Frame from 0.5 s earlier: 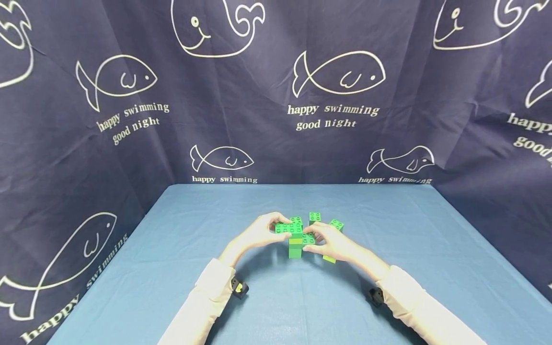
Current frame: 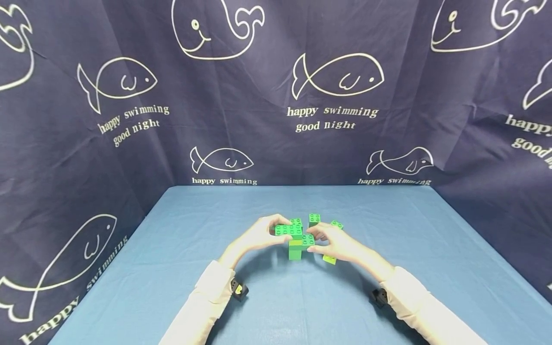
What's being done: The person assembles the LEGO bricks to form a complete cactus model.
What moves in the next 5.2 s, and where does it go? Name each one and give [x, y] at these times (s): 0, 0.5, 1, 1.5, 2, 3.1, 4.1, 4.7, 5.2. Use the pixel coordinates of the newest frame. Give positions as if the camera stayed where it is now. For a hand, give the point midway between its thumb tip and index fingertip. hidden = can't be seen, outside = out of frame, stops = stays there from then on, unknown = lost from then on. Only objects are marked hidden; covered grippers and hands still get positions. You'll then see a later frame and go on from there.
flat lime-green LEGO brick: [329, 260] [329, 260] [329, 260] [329, 256] [330, 255] [327, 251] [319, 238] [311, 237] [309, 237]
right hand: [314, 243] [324, 246] [331, 250] [333, 255] [334, 258] [330, 252] [322, 239] [315, 239] [313, 240]

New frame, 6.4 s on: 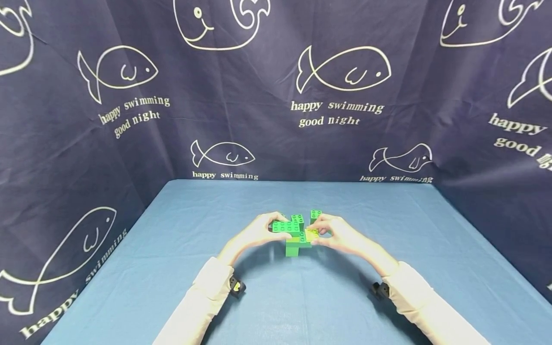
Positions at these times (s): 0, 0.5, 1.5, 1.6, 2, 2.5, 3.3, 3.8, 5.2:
right hand: [315, 237] [316, 236] [315, 236] [316, 236] [324, 231] [333, 222] [340, 222] stops

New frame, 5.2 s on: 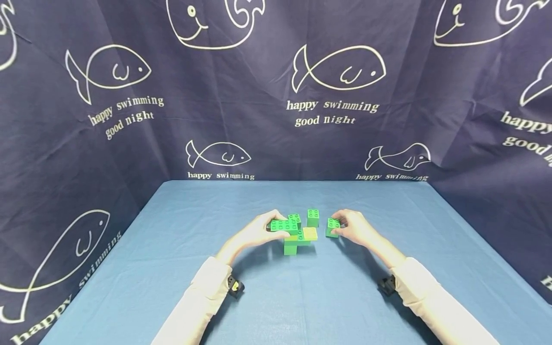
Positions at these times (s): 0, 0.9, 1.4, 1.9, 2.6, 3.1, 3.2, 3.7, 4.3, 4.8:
square green LEGO brick: [333, 227] [330, 223] [325, 222] [321, 225] stops
right hand: [338, 226] [335, 221] [330, 221] [326, 223] [323, 225] stops

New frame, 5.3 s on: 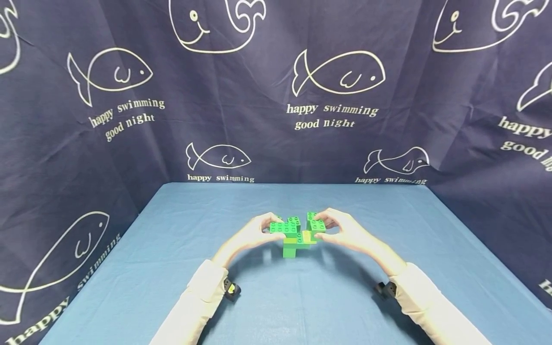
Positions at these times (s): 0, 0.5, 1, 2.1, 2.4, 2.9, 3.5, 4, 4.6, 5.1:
right hand: [321, 229] [325, 229] [331, 227] [322, 218] [321, 218] [319, 217] [319, 218] stops

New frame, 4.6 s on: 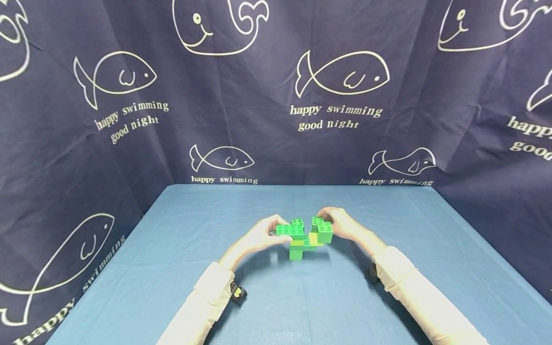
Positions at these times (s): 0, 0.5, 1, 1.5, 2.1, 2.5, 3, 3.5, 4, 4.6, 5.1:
square green LEGO brick: [317, 222] [319, 221] [320, 216] [321, 212] [319, 210] [315, 211] [308, 213] [302, 217] [298, 221] stops
right hand: [325, 224] [326, 223] [326, 216] [325, 212] [323, 208] [320, 209] [312, 212] [306, 217] [303, 221] stops

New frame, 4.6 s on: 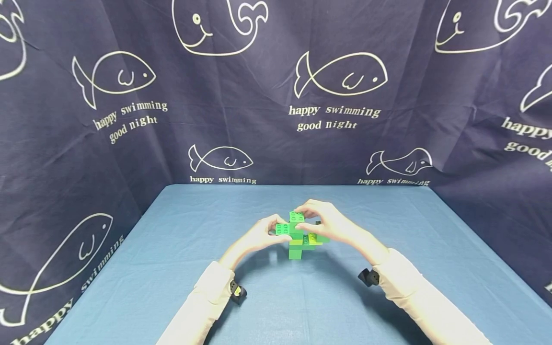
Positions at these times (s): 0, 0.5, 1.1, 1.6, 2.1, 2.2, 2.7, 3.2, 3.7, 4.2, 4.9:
right hand: [302, 222] [300, 223] [301, 223] [301, 223] [301, 223] [302, 222] [310, 220] [311, 214] [309, 210] [310, 210] [306, 217]

